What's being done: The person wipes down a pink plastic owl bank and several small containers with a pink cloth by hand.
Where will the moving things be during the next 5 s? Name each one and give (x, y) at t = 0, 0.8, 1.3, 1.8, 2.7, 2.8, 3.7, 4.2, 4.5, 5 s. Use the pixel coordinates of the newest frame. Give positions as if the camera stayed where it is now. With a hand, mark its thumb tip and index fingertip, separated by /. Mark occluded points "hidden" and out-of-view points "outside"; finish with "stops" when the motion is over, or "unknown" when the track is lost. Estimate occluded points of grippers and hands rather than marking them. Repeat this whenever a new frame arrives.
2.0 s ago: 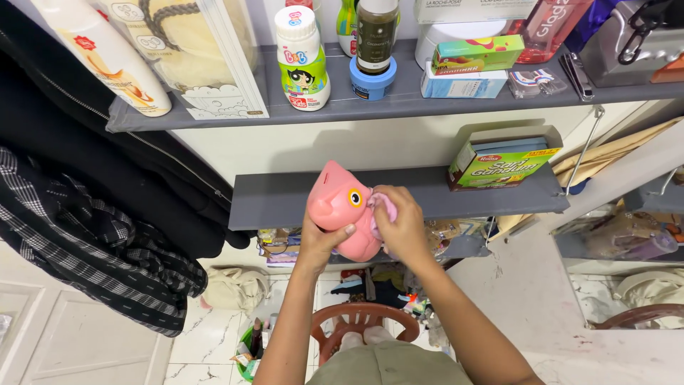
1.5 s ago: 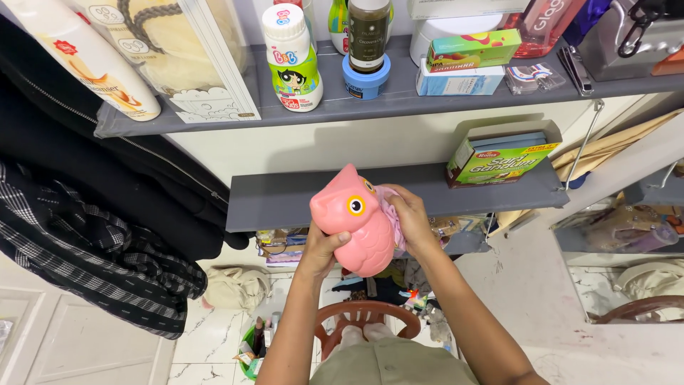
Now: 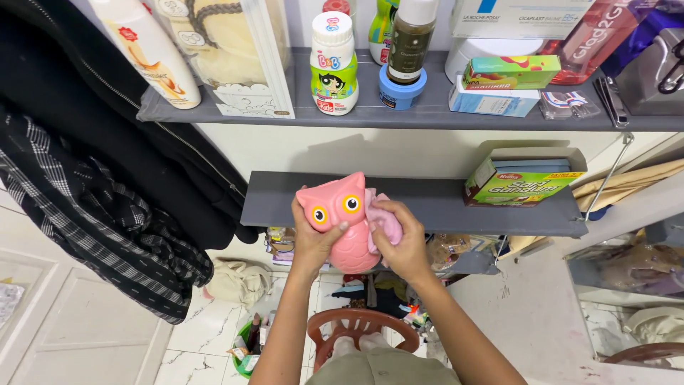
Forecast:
pink plastic owl bank: (342, 221) (362, 235) (353, 228) (361, 212) (351, 224) (343, 221) (370, 245) (350, 216) (353, 220) (359, 237)
pink cloth: (384, 221) (407, 207) (406, 231) (401, 226) (382, 212) (376, 220) (392, 196) (383, 208) (393, 208) (393, 198)
left hand: (347, 223)/(307, 189) (360, 238)/(334, 186) (356, 231)/(323, 194) (359, 234)/(333, 181) (362, 263)/(341, 191) (358, 258)/(331, 189) (355, 257)/(356, 207) (367, 234)/(337, 190) (349, 230)/(336, 189) (325, 237)/(346, 202)
right hand: (375, 225)/(377, 208) (414, 197)/(408, 181) (410, 225)/(405, 206) (407, 216)/(404, 195) (382, 221)/(371, 204) (378, 233)/(366, 219) (399, 185)/(383, 174) (374, 216)/(381, 191) (383, 214)/(389, 184) (381, 205)/(389, 183)

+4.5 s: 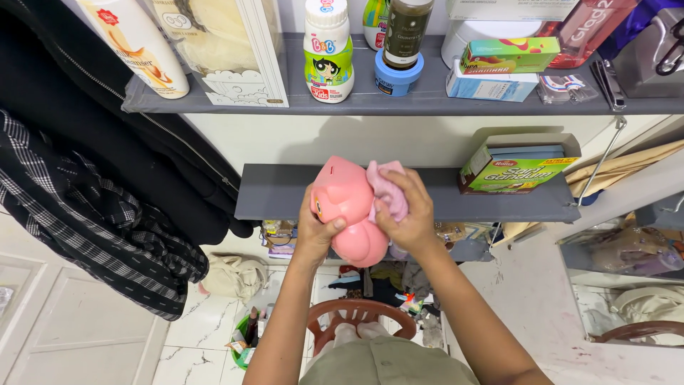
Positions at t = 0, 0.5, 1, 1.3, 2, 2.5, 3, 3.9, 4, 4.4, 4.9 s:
pink plastic owl bank: (348, 210) (355, 226) (334, 196) (343, 207) (296, 210) (283, 207) (281, 215) (302, 215) (309, 221) (293, 215) (295, 211)
pink cloth: (389, 196) (389, 187) (367, 205) (387, 198) (380, 202) (349, 205) (337, 205) (356, 213) (361, 215) (354, 227) (349, 229)
left hand: (344, 219)/(330, 179) (320, 227)/(340, 192) (347, 195)/(314, 172) (348, 210)/(322, 180) (256, 217)/(288, 185) (249, 221)/(267, 193) (251, 232)/(260, 197) (294, 229)/(280, 192) (295, 237)/(290, 194) (286, 232)/(266, 196) (315, 229)/(267, 190)
right hand: (379, 202)/(384, 172) (376, 194)/(384, 171) (360, 215)/(369, 189) (382, 190)/(383, 173) (395, 181)/(379, 178) (365, 208)/(355, 173) (339, 204)/(329, 183) (352, 197)/(342, 192) (354, 197)/(340, 197) (357, 204)/(335, 208) (347, 205)/(337, 207)

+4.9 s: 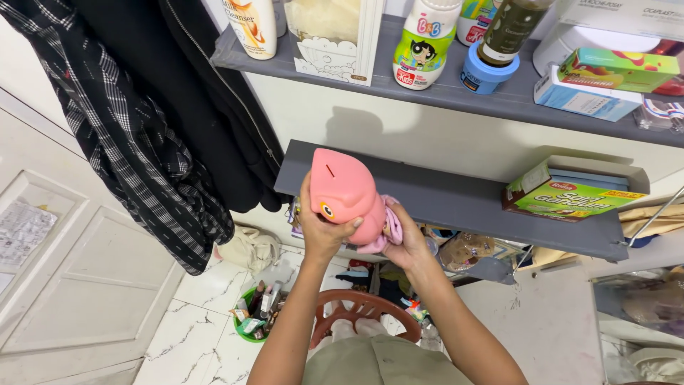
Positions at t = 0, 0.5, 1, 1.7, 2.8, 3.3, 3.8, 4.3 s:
pink plastic owl bank: (346, 196) (336, 187) (294, 150) (304, 144) (297, 147) stops
pink cloth: (387, 226) (384, 207) (364, 202) (403, 233) (388, 265) (397, 285) (381, 289) (374, 263)
left hand: (362, 217)/(319, 170) (352, 206)/(310, 162) (323, 161)/(266, 141) (333, 162)/(275, 138) (365, 255)/(362, 252) (384, 270)/(381, 268) (388, 285)/(384, 279) (356, 245)/(347, 226)
right hand: (390, 200)/(378, 200) (383, 196)/(377, 189) (378, 182)/(372, 179) (423, 216)/(411, 215) (405, 270)/(401, 253) (402, 295)/(409, 273) (392, 288)/(395, 278) (388, 274)/(387, 263)

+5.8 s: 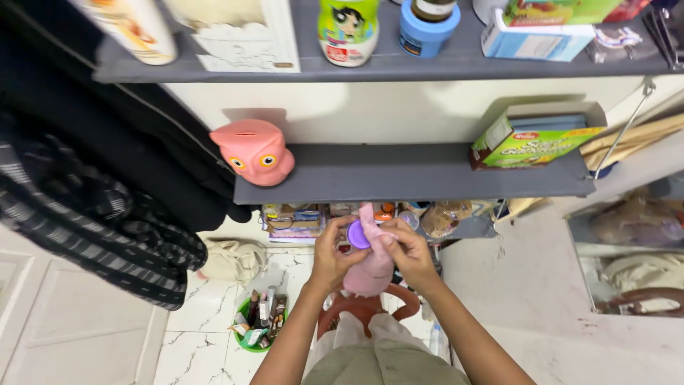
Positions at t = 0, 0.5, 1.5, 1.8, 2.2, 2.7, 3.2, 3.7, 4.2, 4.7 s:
pink cloth: (371, 263) (332, 225) (309, 247) (315, 231) (322, 234) (308, 233) (299, 212) (305, 240) (296, 233) (311, 246)
small white jar with purple lid: (358, 235) (323, 229) (290, 209) (300, 213) (277, 201) (271, 201) (276, 199) (266, 194) (286, 206) (294, 203)
left hand: (369, 250)/(355, 221) (340, 243)/(324, 212) (310, 225)/(290, 197) (315, 231)/(293, 200) (297, 217)/(271, 191) (292, 219)/(268, 191) (295, 219)/(271, 189) (285, 212)/(260, 178) (306, 220)/(286, 195) (302, 221)/(292, 196)
right hand: (384, 239)/(374, 233) (330, 216)/(318, 199) (296, 215)/(286, 180) (309, 178)/(296, 169) (302, 186)/(298, 183) (300, 211)/(287, 198) (296, 202)/(283, 185) (299, 216)/(284, 207) (290, 201)/(277, 184) (326, 171)/(303, 163)

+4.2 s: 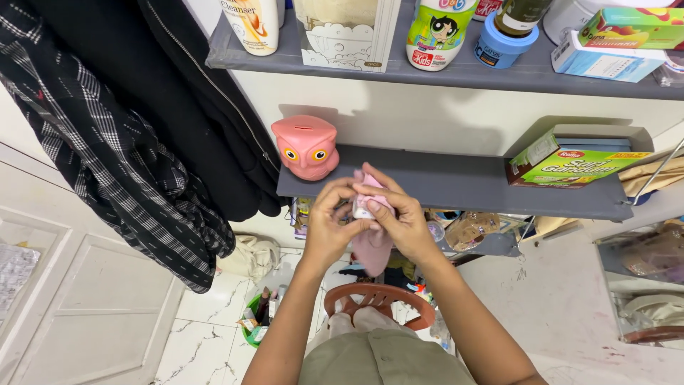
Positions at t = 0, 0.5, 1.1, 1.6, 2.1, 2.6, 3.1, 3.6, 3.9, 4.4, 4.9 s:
pink cloth: (372, 233) (379, 247) (373, 200) (373, 223) (371, 232) (380, 201) (389, 233) (377, 244) (405, 240) (369, 224) (409, 214)
small white jar with purple lid: (362, 209) (372, 206) (366, 207) (360, 207) (370, 205) (370, 206) (379, 227) (386, 233) (391, 246) (382, 240) (392, 245)
left hand: (376, 223)/(361, 199) (375, 223)/(367, 200) (369, 217)/(364, 204) (366, 212)/(362, 201) (368, 216)/(357, 190) (365, 208)/(369, 184) (375, 225)/(369, 207) (383, 236)/(362, 207) (387, 250)/(370, 211) (388, 243)/(373, 202) (399, 256)/(386, 207)
right hand: (370, 205)/(358, 188) (401, 181)/(378, 172) (380, 193)/(367, 183) (369, 199)/(358, 189) (406, 181)/(384, 164) (389, 194)/(376, 191) (403, 177)/(389, 193) (404, 189)/(387, 209) (401, 180)/(401, 207) (396, 204)/(377, 208) (438, 182)/(413, 200)

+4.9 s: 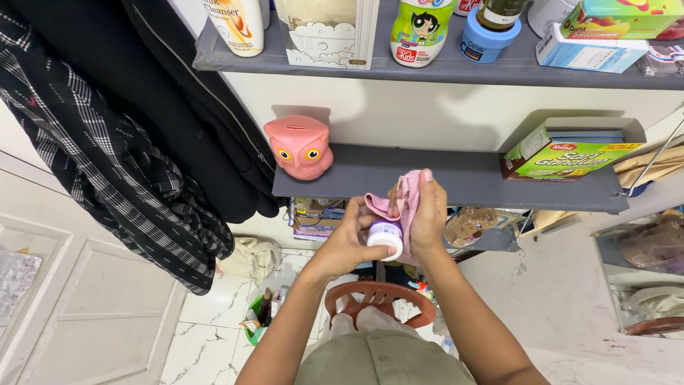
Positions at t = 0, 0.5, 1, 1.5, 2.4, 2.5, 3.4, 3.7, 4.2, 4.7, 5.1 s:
pink cloth: (401, 209) (367, 245) (398, 235) (363, 219) (376, 217) (367, 220) (376, 223) (398, 239) (405, 264) (396, 254) (395, 252)
small white jar with purple lid: (385, 240) (375, 233) (381, 236) (354, 214) (359, 203) (352, 202) (366, 205) (350, 186) (347, 170) (342, 167) (342, 167)
left hand: (392, 250)/(378, 203) (379, 235)/(381, 219) (387, 252)/(387, 219) (364, 227)/(360, 197) (361, 213)/(343, 182) (357, 206)/(351, 182) (359, 204)/(364, 189) (364, 192)/(340, 171) (355, 182)/(346, 154) (393, 253)/(393, 237) (388, 241)/(392, 239)
right hand: (428, 176)/(405, 195) (399, 199)/(377, 213) (408, 172)/(395, 195) (365, 199)/(348, 194) (397, 187)/(385, 171) (370, 198)/(362, 174) (383, 192)/(375, 181) (418, 206)/(418, 196) (409, 238)/(399, 242) (408, 243)/(393, 244) (397, 269)/(397, 256)

